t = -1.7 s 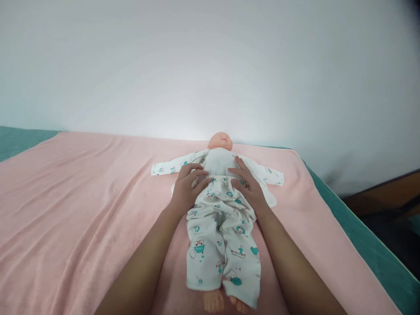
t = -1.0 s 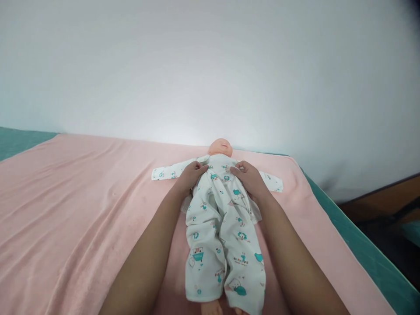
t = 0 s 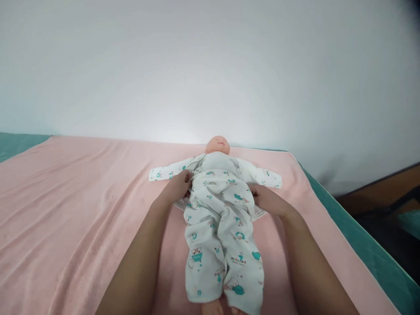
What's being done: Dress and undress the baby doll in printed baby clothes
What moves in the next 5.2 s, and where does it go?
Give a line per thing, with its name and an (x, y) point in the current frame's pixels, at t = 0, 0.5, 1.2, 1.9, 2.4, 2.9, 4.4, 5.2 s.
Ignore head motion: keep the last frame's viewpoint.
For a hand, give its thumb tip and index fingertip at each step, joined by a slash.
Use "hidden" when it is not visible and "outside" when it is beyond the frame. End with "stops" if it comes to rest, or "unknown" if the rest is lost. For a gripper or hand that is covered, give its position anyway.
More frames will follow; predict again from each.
printed baby pants: (220, 226) (220, 226) (223, 225) (224, 224) (223, 221) (221, 221) (220, 222) (220, 214)
left hand: (194, 185)/(193, 184) (196, 177)/(194, 179) (194, 175)/(195, 176) (206, 195)/(208, 188) (203, 189)/(209, 175) (203, 185)/(208, 178) (210, 168)/(210, 174) (208, 162)/(207, 164)
right hand: (247, 201)/(243, 200) (240, 177)/(236, 175) (250, 178)/(257, 181) (242, 187)/(238, 182) (239, 184)/(235, 175) (241, 183)/(238, 174) (229, 173)/(233, 173) (231, 161)/(232, 166)

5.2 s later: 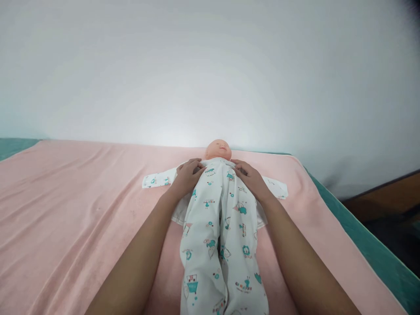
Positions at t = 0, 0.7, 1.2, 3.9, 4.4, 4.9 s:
left hand: (207, 169)/(206, 172) (202, 167)/(205, 163) (195, 187)/(200, 178) unknown
right hand: (233, 168)/(234, 174) (234, 166)/(228, 162) (244, 180)/(235, 172) unknown

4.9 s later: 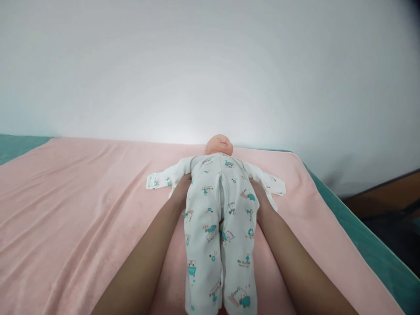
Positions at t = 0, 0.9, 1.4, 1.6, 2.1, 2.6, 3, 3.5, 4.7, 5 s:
printed baby pants: (220, 223) (225, 220) (224, 220) (223, 219) (221, 221) (221, 218) (223, 234) (228, 245) (233, 270) (228, 242)
left hand: (205, 180)/(207, 179) (208, 172)/(208, 173) unknown
right hand: (239, 182)/(235, 179) (244, 175)/(241, 175) (247, 173)/(243, 174) (241, 163)/(238, 162) (233, 161)/(236, 167) (238, 168)/(232, 163) (256, 217)/(246, 200) (228, 314)/(216, 309) outside (263, 311)/(257, 303)

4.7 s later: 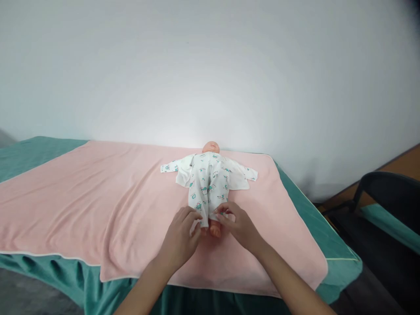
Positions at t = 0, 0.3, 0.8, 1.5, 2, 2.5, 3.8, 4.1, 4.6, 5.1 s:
left hand: (197, 225)/(203, 223) (210, 217)/(213, 217) (205, 219)/(208, 219) (205, 235)/(209, 238) (188, 232)/(190, 230) (185, 236)/(189, 237) (201, 186)/(205, 178) (194, 190)/(199, 183) (176, 183)/(177, 179) unknown
right hand: (219, 219)/(217, 217) (227, 225)/(224, 220) (228, 224)/(226, 223) (235, 243)/(229, 238) (204, 230)/(200, 229) (217, 238)/(210, 238) (228, 191)/(220, 194) (230, 196)/(222, 197) (240, 193)/(238, 186) (239, 178)/(242, 180)

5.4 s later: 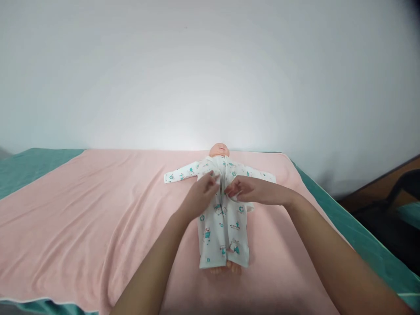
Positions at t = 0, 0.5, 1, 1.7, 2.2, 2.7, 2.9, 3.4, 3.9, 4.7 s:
printed baby shirt: (220, 179) (220, 175) (220, 169) (217, 169) (217, 169) (217, 174) (217, 175) (217, 174) (217, 173) (215, 167)
left hand: (215, 182)/(212, 188) (211, 156)/(216, 159) (216, 151)/(218, 153) (216, 154)/(218, 155) (217, 153)/(217, 151) (214, 157)/(219, 157) (213, 160)/(220, 156) (211, 160)/(218, 156) (215, 164)/(218, 162) (218, 165)/(218, 165)
right hand: (241, 194)/(236, 190) (223, 154)/(227, 159) (223, 150)/(222, 154) (219, 154)/(218, 154) (218, 156)/(218, 155) (222, 158)/(220, 159) (223, 159)/(220, 159) (220, 158)/(216, 159) (220, 167)/(222, 169) (222, 166)/(219, 166)

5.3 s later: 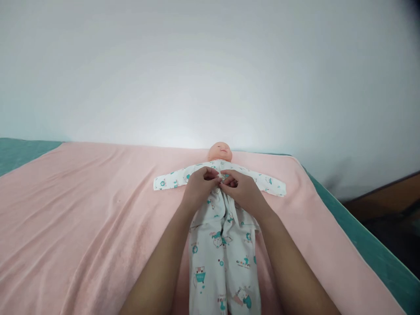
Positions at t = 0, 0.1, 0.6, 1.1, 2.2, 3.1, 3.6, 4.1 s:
printed baby shirt: (222, 191) (222, 191) (225, 192) (226, 191) (224, 191) (223, 193) (226, 201) (226, 203)
left hand: (220, 179)/(219, 176) (219, 182)/(219, 177) (225, 197)/(226, 199) (230, 195)/(230, 195) (229, 194)/(222, 190) (218, 219)/(221, 218) (222, 228)/(224, 224) (193, 238)/(201, 227)
right hand: (224, 185)/(220, 175) (226, 186)/(223, 179) (232, 196)/(239, 203) (232, 188)/(232, 195) (228, 202)/(223, 196) (231, 208)/(229, 206) (244, 227)/(233, 224) (256, 248)/(241, 234)

